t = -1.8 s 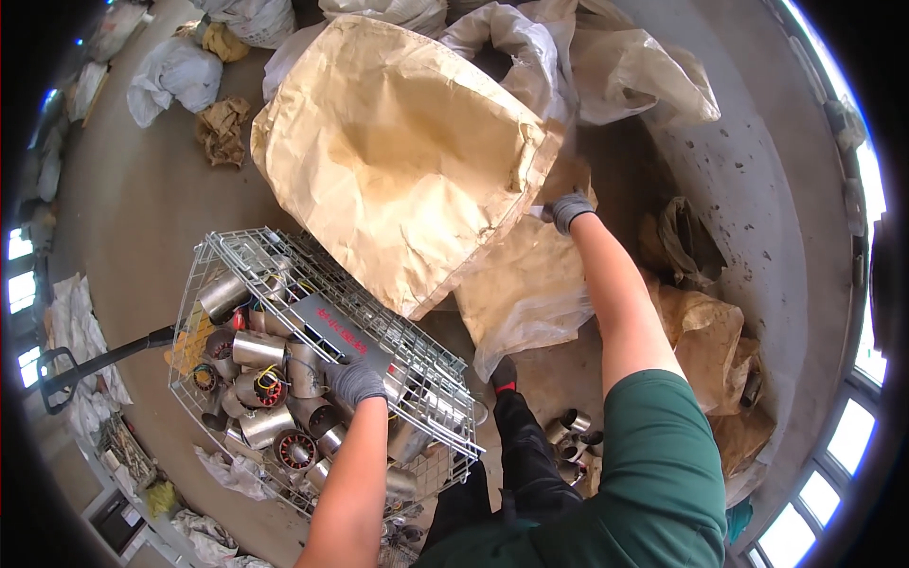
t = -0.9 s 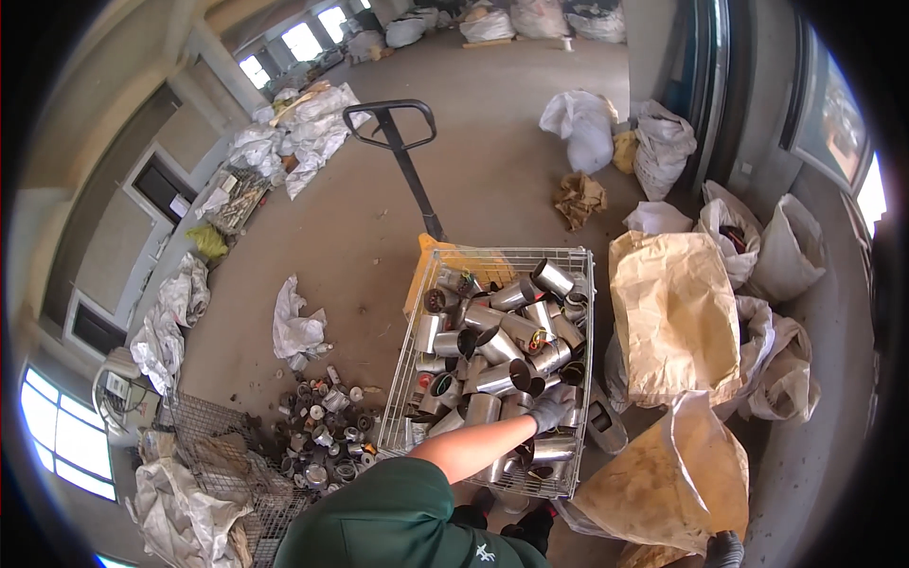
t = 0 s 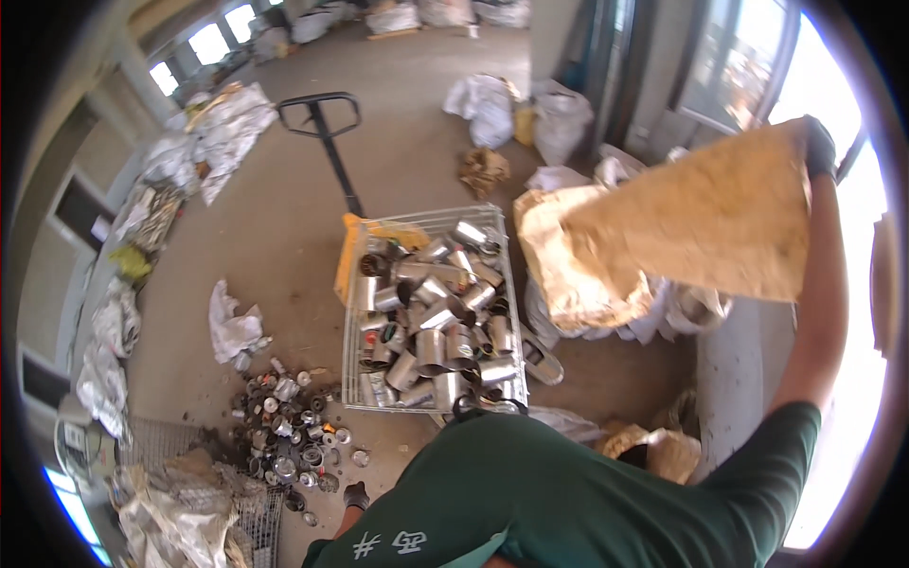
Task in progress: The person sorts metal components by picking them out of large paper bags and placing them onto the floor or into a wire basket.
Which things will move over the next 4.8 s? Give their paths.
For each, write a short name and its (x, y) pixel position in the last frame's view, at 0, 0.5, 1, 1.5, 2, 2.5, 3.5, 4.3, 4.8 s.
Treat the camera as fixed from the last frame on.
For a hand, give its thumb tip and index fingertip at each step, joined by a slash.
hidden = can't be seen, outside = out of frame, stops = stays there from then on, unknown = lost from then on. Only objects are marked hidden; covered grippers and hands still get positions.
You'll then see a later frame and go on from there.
brown paper bag: (696, 220) (673, 246) (606, 275) stops
steel motor stator: hidden hidden hidden (505, 547) (505, 547) (505, 547) (513, 558) (498, 522) (499, 502)
left hand: (361, 485)/(363, 484) (390, 447)/(392, 445) (390, 405)/(389, 402) (416, 409)/(415, 407) (420, 457)/(422, 452) (428, 533)/(430, 530) (506, 536)/(507, 533) (496, 522)/(501, 518) (489, 504)/(494, 504)
right hand: (803, 114)/(798, 113) (693, 230)/(697, 223) (557, 491)/(558, 492) outside outside (461, 561)/(465, 559) (508, 565)/(521, 564) (498, 545)/(504, 546) (498, 539)/(504, 535)

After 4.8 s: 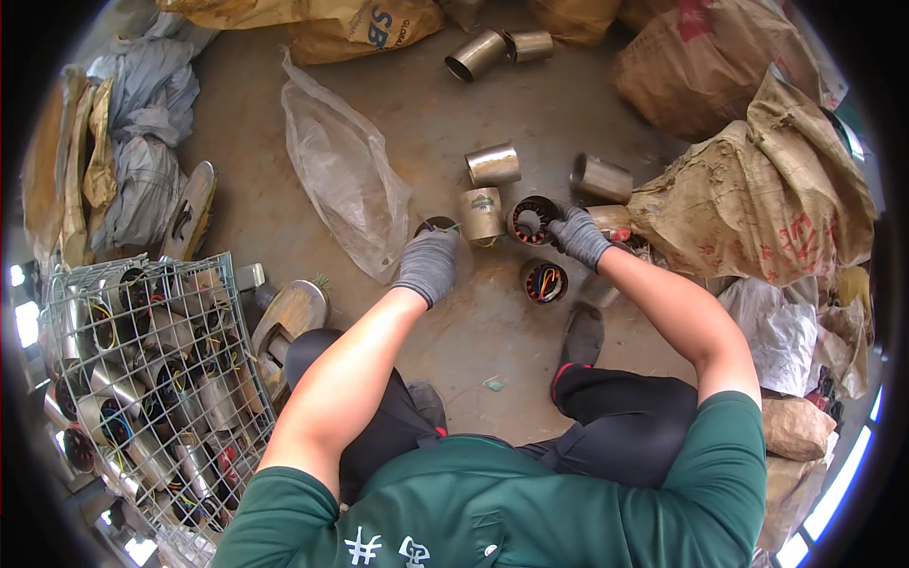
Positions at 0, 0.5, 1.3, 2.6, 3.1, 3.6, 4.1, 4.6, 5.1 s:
steel motor stator: (439, 237) (470, 246) (476, 264) (455, 270) (433, 240) hidden hidden hidden hidden
steel motor stator with green and yellow wires: (534, 220) (540, 261) (513, 299) (501, 294) (486, 270) hidden hidden hidden hidden
left hand: (448, 260)/(449, 248) (498, 262)/(490, 252) (491, 287)/(485, 277) (487, 291)/(467, 277) (459, 259)/(444, 254) unknown
right hand: (552, 225)/(545, 211) (559, 256)/(546, 270) (588, 269)/(583, 275) (565, 268)/(559, 259) (589, 218)/(581, 209) (590, 178)/(583, 175) (625, 197)/(623, 191) (620, 274)/(618, 257) (610, 335)/(608, 323)

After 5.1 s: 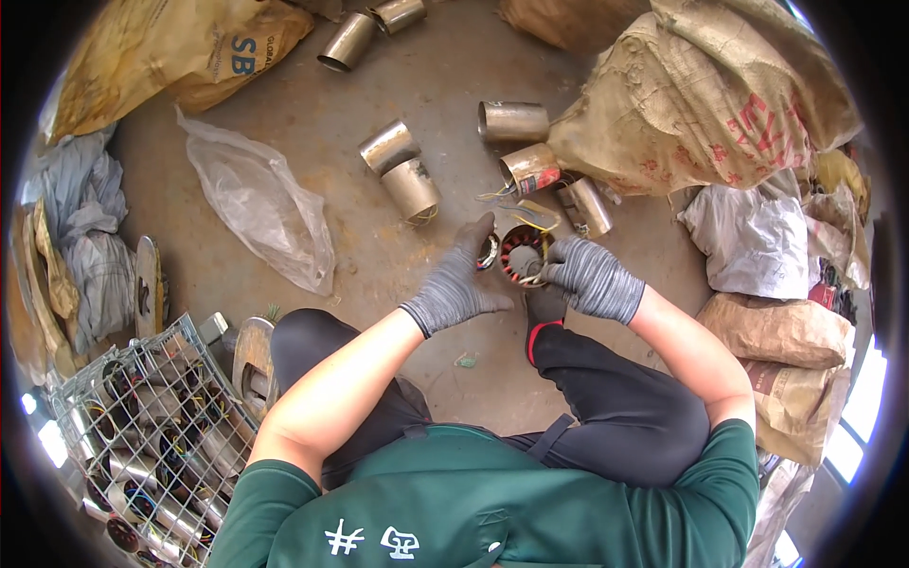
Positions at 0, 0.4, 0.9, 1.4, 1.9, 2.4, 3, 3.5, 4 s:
steel motor stator with yellow wires: (527, 256) (482, 261) (406, 246) (376, 236) (368, 213) (349, 243) (380, 255) (331, 271) (98, 515)
steel motor stator with white and yellow wires: (585, 207) (582, 201) (563, 217) (461, 254) (441, 269) (394, 244) (432, 246) (398, 258) hidden
long steel motor stator: (513, 121) (513, 121) (513, 121) (513, 121) (513, 121) (513, 121) (513, 121) (492, 127) (405, 131)
left hand: (512, 299)/(495, 220) (492, 264)/(479, 227) (426, 248)/(391, 222) (393, 254)/(362, 231) (375, 201)/(368, 172) (370, 243)/(371, 238) (423, 253)/(409, 249) (373, 265)/(362, 267) unknown
right hand: (555, 289)/(549, 277) (583, 222)/(603, 188) (558, 230)/(568, 197) (486, 292)/(459, 217) (464, 299)/(434, 226) (416, 273)/(395, 212) (462, 213)/(440, 193) (504, 142)/(486, 99) (425, 173)/(429, 86)

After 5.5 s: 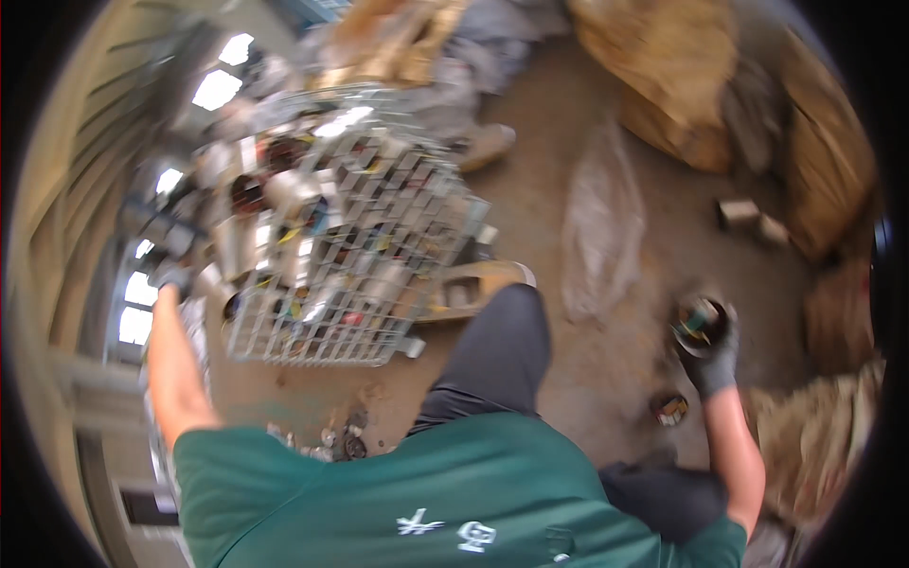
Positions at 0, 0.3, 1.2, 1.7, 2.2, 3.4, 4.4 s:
long steel motor stator: (700, 324) (692, 332) (187, 187) (243, 182) (230, 165) (234, 221) (245, 224)
shiny steel motor stator: (707, 301) (707, 301) (707, 301) (735, 310) stops
steel motor stator with red label: (736, 398) (736, 398) hidden hidden (729, 395) (696, 387) (696, 387)
large motor stator with copper coils: (737, 213) (737, 213) (737, 213) (737, 213) (737, 213) (737, 213) (687, 225)
left hand: (203, 263)/(193, 263) (448, 242)/(460, 203) (215, 175)/(209, 165) (236, 190)/(212, 193) (251, 174)/(221, 162) (237, 237)/(209, 226) (251, 233)/(217, 225)
right hand: (732, 304)/(708, 295) (719, 317)/(688, 309) (707, 318)/(714, 311) (721, 315)/(722, 308) (724, 412)/(731, 382) (731, 217)/(733, 233) (687, 256)/(684, 200)

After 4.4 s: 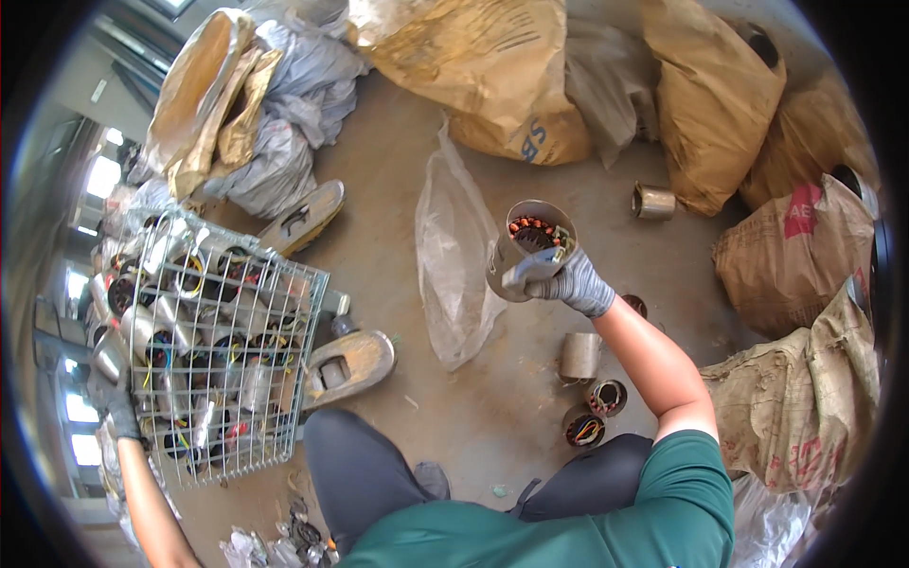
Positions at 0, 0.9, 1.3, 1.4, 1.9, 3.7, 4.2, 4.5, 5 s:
shiny steel motor stator: (632, 308) (632, 308) (632, 308) (632, 308) (632, 308) (639, 326) (615, 327) (583, 312) (576, 310)
dull steel motor stator: (579, 355) (579, 355) (579, 355) (579, 355) (579, 355) (579, 368) (536, 335) (535, 326) (540, 331)
steel motor stator with multicolored wires: (584, 427) (584, 427) (584, 427) (584, 427) (584, 427) (584, 427) (542, 379) (533, 370) (537, 372)
steel motor stator with red label: (606, 396) (606, 396) (606, 396) (606, 396) (606, 396) (606, 396) (606, 396) (606, 396) (600, 367)
large motor stator with copper coils: (531, 248) (485, 348) (475, 358) (465, 367) (475, 376) (654, 249) stops
left hand: (118, 364)/(90, 361) (119, 370)/(89, 357) (125, 349)/(98, 334) (199, 358)/(173, 328) (474, 344)/(478, 329) (575, 410)/(585, 397) (541, 363)/(553, 354) (533, 355)/(546, 349) (449, 315)/(424, 305)
right hand: (532, 294)/(520, 221) (500, 393)/(484, 299) (486, 395)/(478, 301) (483, 395)/(478, 304) (487, 392)/(476, 316) (641, 325)/(639, 322) (616, 329)/(611, 321) (589, 317)/(586, 306) (555, 367)/(549, 333)

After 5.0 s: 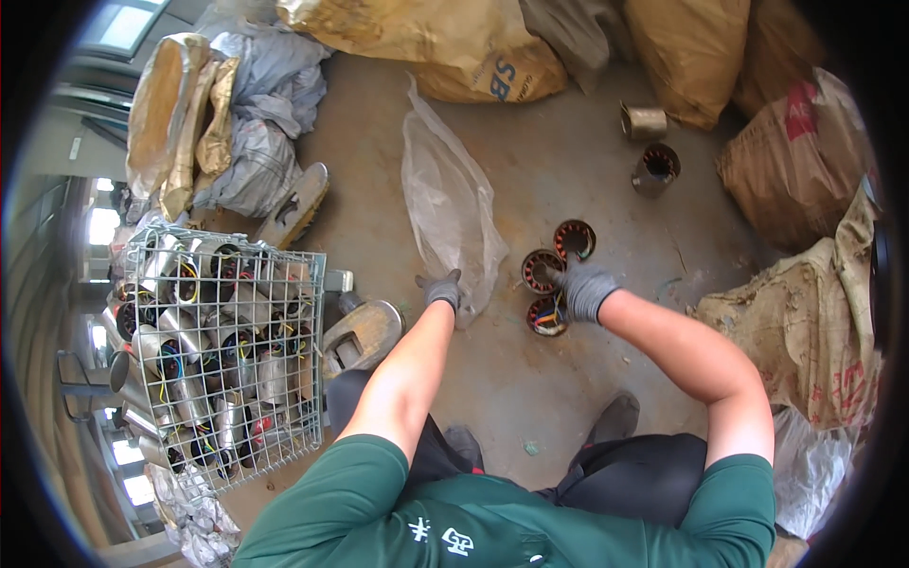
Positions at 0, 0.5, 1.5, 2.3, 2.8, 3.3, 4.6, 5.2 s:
brown paper bag: (163, 114) (163, 114) (163, 114) (163, 114) (163, 114) (99, 101) (338, 123) (309, 28)
clear plastic bag: (450, 206) (394, 178) (304, 148) (344, 140) (293, 57) (256, 90) hidden hidden
shiny steel motor stator: (574, 240) (573, 239) (631, 253) (681, 234) (730, 233) (665, 221) (678, 217) (672, 207)
dull steel motor stator: (544, 271) (550, 278) (610, 293) (659, 265) (706, 254) (637, 245) (672, 259) (641, 44)
steel motor stator with multicolored wires: (548, 315) (574, 314) (640, 324) hidden hidden hidden hidden hidden
steel motor stator with red label: (614, 302) (603, 271) (666, 278) hidden hidden hidden hidden (835, 276)
left hand: (453, 272)/(427, 267) (256, 161)/(242, 164) (249, 132)/(239, 137) (319, 200)/(321, 195) (240, 55)/(242, 45) (110, 116)/(108, 121) (305, 231)/(296, 226) (270, 200)/(300, 134)
right hand: (567, 308)/(556, 272) (590, 291)/(584, 278) (639, 299)/(631, 286) (677, 269)/(685, 239) (716, 251)/(727, 234) (657, 246)/(661, 228) (700, 238)/(697, 234) (738, 122)/(677, 100)

